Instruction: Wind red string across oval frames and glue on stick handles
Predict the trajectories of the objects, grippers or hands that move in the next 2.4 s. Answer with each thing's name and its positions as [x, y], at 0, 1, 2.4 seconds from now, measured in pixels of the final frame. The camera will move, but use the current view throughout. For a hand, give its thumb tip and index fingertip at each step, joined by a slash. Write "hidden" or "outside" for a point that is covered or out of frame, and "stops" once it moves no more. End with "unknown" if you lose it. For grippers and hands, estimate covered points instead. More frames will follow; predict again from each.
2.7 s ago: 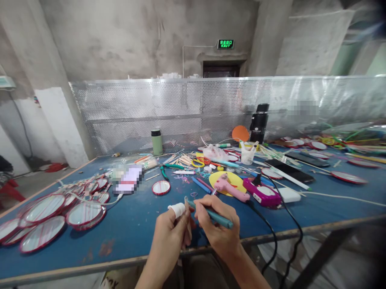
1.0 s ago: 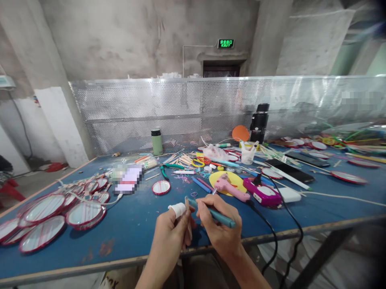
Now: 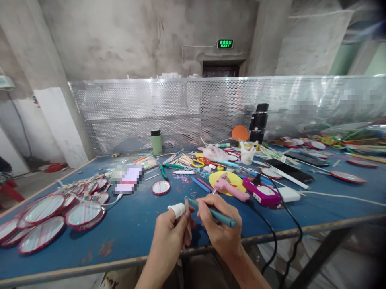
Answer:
left hand: [194, 208]/[194, 223] [195, 207]/[195, 219] [194, 208]/[191, 231]

